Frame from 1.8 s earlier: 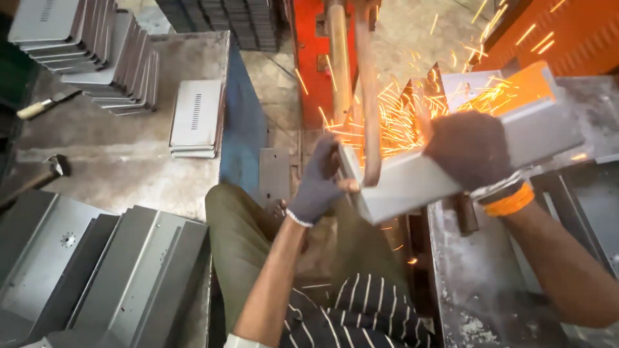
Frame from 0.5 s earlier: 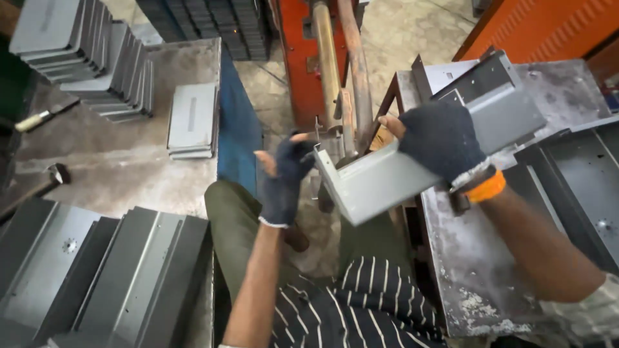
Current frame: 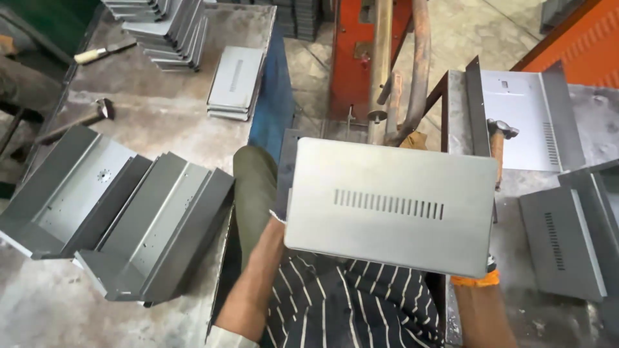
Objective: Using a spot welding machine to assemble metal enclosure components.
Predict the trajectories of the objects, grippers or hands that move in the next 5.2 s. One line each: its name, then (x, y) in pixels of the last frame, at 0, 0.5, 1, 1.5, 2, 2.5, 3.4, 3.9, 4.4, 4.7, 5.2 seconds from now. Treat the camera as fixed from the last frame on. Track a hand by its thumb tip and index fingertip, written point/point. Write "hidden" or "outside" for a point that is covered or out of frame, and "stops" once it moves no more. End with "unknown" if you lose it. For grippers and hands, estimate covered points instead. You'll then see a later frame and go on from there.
gray metal enclosure with vented ends: (392, 203) (328, 150) (323, 90) (325, 86) (325, 93) (332, 82) (328, 98) (373, 215) outside outside outside
left hand: (301, 148)/(317, 150) (367, 128)/(345, 142) (379, 79)/(357, 91) (383, 79)/(359, 92) (383, 84)/(362, 95) (381, 84)/(364, 86) (386, 85)/(361, 94) (442, 194)/(409, 211) outside (535, 265)/(572, 248) (472, 211)/(470, 213)
right hand: (473, 171)/(452, 173) (435, 181)/(442, 151) (402, 155)/(419, 115) (411, 149)/(422, 117) (412, 154)/(421, 122) (429, 122)/(426, 106) (429, 133)/(430, 104) (515, 210)/(480, 194) outside outside (515, 176)/(540, 158)

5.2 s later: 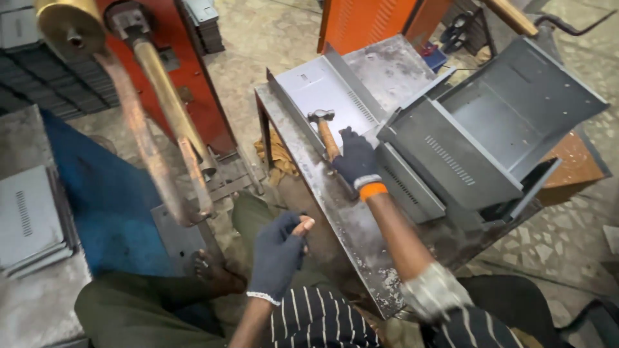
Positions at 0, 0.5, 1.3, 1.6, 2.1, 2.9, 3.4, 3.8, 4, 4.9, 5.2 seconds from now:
long flat metal file: (314, 150) (314, 150) (313, 134) (273, 177) (190, 235) (171, 269) (137, 284) (144, 249) (208, 238) (294, 141) (239, 198)
left hand: (307, 224)/(310, 223) (244, 245)/(248, 244) (176, 244)/(185, 242) (131, 210)/(118, 189) (137, 145)/(142, 132) (149, 184)/(168, 171) (130, 171)/(157, 161) (112, 137)/(134, 126) (134, 194)/(131, 176) (240, 220)/(239, 211) (144, 271)/(129, 256)
right hand: (337, 155)/(344, 132) (326, 176)/(343, 155) (328, 165)/(337, 162) (296, 228)/(291, 210) (206, 276)/(200, 262) (236, 297)/(229, 306) (214, 289)/(207, 301) (196, 248)/(188, 258) (263, 235)/(252, 238) (323, 178)/(325, 164) (179, 291)/(171, 277)

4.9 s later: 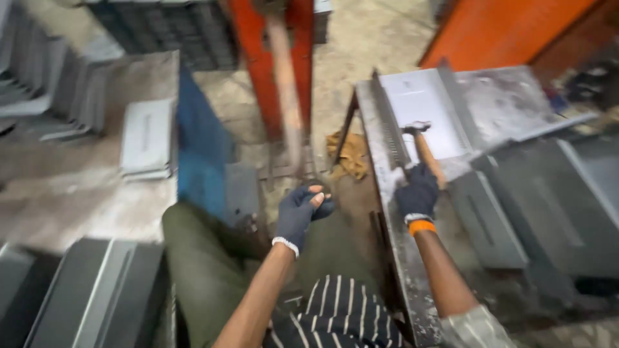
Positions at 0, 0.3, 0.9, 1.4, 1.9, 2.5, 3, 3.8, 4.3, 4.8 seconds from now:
long flat metal file: (395, 140) (363, 170) stops
gray metal enclosure body with keyholes: (102, 295) (102, 295) outside outside (91, 266) (132, 224) (405, 132) (342, 117) (365, 125) (379, 129)
small vented metal end panel: (147, 137) (147, 137) (147, 137) (147, 137) (147, 137) (147, 137) (147, 137) (147, 137) (135, 118) (78, 104)
left hand: (317, 198)/(317, 189) (226, 213)/(218, 196) (129, 296)/(96, 305) (125, 288)/(110, 280) (176, 243)/(134, 228) (165, 280)/(181, 255) (380, 204)/(378, 191) (221, 161)/(228, 172) (165, 134)/(142, 127) (63, 122)/(71, 121)
right hand: (400, 186)/(407, 173) (251, 240)/(247, 225) (201, 265)/(199, 255) (142, 295)/(92, 267) (206, 282)/(214, 217) (223, 249)/(232, 205) (414, 185)/(389, 166) (338, 212)/(341, 194) unknown

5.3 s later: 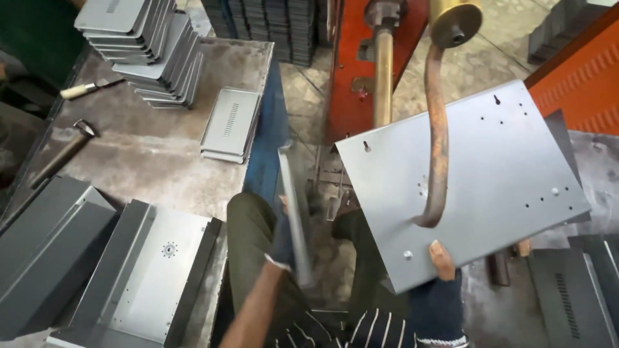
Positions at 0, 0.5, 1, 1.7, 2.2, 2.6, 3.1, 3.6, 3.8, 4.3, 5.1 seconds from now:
gray metal enclosure body with keyholes: (459, 184) (459, 185) (442, 183) (466, 155) (464, 144) (469, 161) (436, 164) (456, 172) (467, 166) (468, 163) (474, 162)
small vented metal end panel: (294, 215) (344, 223) (347, 214) (373, 183) (370, 163) (372, 178) (351, 224) (433, 269) (443, 258) (444, 251) (444, 252)
left hand: (281, 196)/(294, 196) (330, 211)/(347, 223) (335, 198)/(354, 200) (398, 257)/(352, 167) (395, 237)/(357, 153) (395, 253)/(359, 167) (326, 195)/(313, 172) (357, 222)/(370, 196) (374, 219)/(382, 196) (375, 215)/(385, 194) (372, 210)/(384, 192)
right hand: (440, 258)/(428, 244) (429, 248)/(424, 233) (416, 252)/(416, 233) (440, 212)/(433, 198) (441, 200)/(433, 186) (439, 217)/(431, 197) (437, 229)/(431, 213) (504, 226)/(492, 205) (518, 215)/(500, 212) (518, 215)/(496, 209) (522, 216)/(497, 200)

